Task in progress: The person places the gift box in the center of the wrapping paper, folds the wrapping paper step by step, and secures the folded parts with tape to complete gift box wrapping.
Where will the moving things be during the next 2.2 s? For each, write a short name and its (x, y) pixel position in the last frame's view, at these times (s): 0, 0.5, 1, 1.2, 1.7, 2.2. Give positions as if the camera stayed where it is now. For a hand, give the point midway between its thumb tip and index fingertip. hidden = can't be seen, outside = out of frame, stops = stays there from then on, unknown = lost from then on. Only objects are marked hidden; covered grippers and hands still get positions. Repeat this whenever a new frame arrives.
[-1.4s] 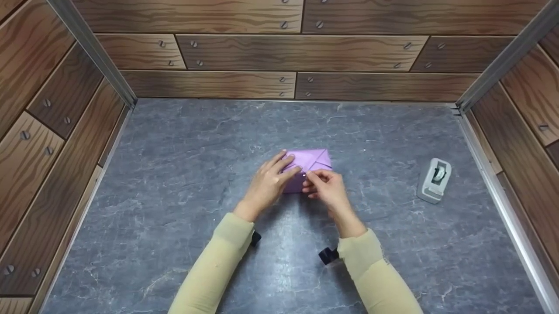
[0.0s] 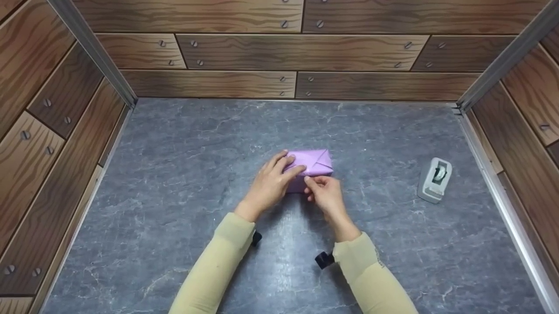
left hand: (306, 176) (306, 175) (305, 173) (299, 169) (292, 171) unknown
right hand: (314, 184) (320, 186) (333, 180) stops

